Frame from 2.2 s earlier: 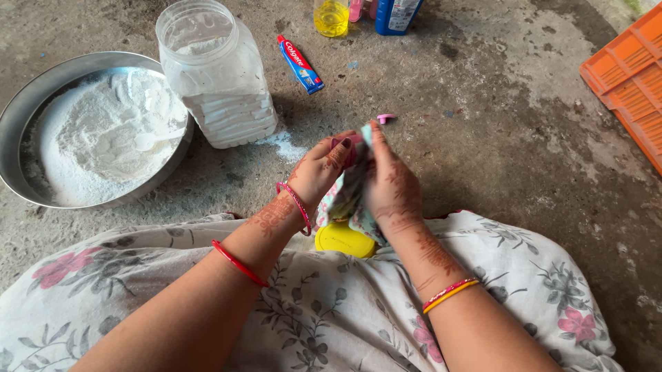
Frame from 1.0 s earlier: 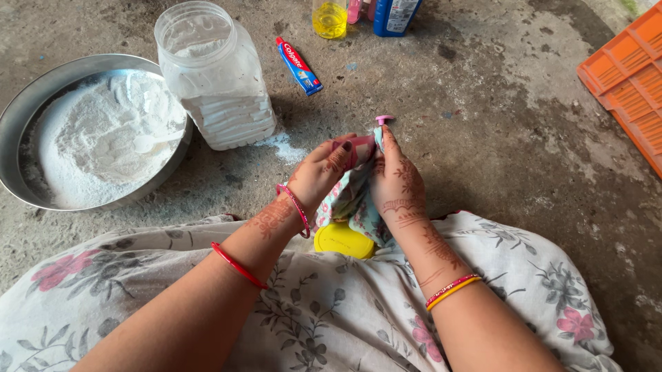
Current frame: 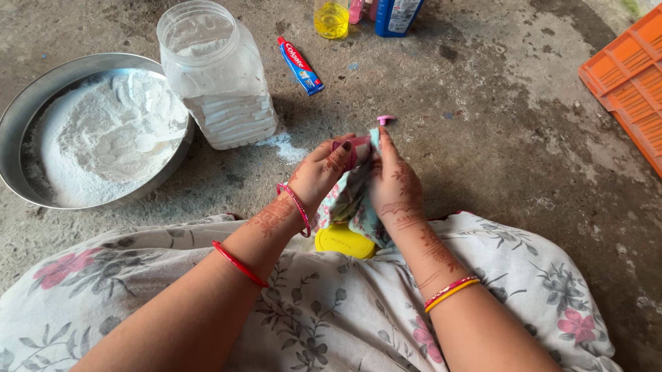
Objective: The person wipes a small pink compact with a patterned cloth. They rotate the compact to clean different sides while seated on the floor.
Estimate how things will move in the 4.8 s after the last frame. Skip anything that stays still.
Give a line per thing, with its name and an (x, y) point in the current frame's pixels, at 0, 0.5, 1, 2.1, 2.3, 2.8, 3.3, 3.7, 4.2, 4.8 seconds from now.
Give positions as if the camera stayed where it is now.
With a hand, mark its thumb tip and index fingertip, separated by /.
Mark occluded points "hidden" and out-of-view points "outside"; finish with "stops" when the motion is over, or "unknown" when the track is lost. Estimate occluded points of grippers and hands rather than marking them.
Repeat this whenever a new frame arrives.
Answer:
right hand: (375, 157)/(382, 121) (372, 157)/(378, 120) (368, 168)/(368, 122) (372, 159)/(378, 121) (368, 172)/(367, 122) (370, 161)/(371, 119) (373, 159)/(374, 120) (376, 155)/(381, 120) (374, 156)/(376, 121) (378, 152)/(382, 120)

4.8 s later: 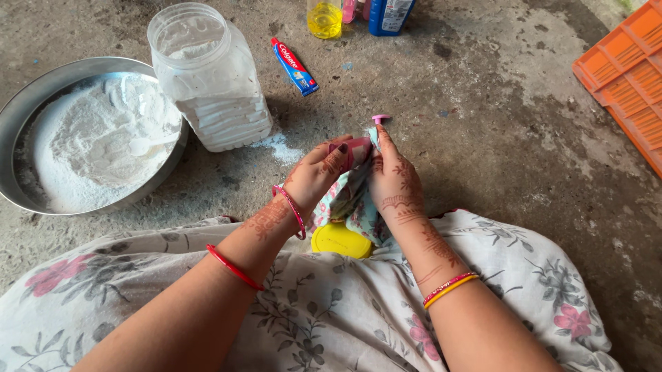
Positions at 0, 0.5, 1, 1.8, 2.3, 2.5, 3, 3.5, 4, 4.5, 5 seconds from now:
small pink compact: (350, 154) (350, 152) (352, 151) (333, 151) (332, 151) (346, 153) (346, 152) (346, 150) (348, 147) (344, 143) (335, 139)
light blue patterned cloth: (351, 197) (350, 198) (351, 198) (335, 194) (333, 194) (346, 197) (346, 196) (347, 196) (348, 194) (345, 193) (340, 194)
left hand: (339, 152)/(350, 143) (347, 168)/(355, 144) (346, 165)/(354, 143) (337, 162)/(334, 151) (338, 161)/(334, 153) (342, 162)/(339, 154) (341, 160)/(340, 153) (343, 159)/(339, 152) (345, 156)/(343, 149) (344, 149)/(340, 147) (326, 139)/(334, 124)
right hand: (374, 151)/(377, 119) (372, 151)/(373, 117) (374, 154)/(376, 118) (352, 171)/(348, 130) (350, 171)/(348, 132) (370, 156)/(368, 123) (369, 158)/(367, 128) (371, 160)/(371, 126) (373, 158)/(374, 124) (369, 156)/(373, 116) (360, 161)/(365, 117)

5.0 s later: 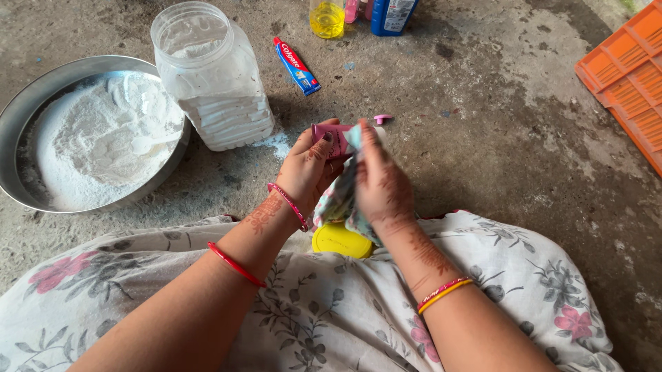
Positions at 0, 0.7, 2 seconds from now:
left hand: (329, 139)/(336, 124) (331, 140)/(344, 128) (336, 144)/(346, 133)
right hand: (362, 161)/(367, 117) (381, 148)/(386, 111) (359, 170)/(359, 127)

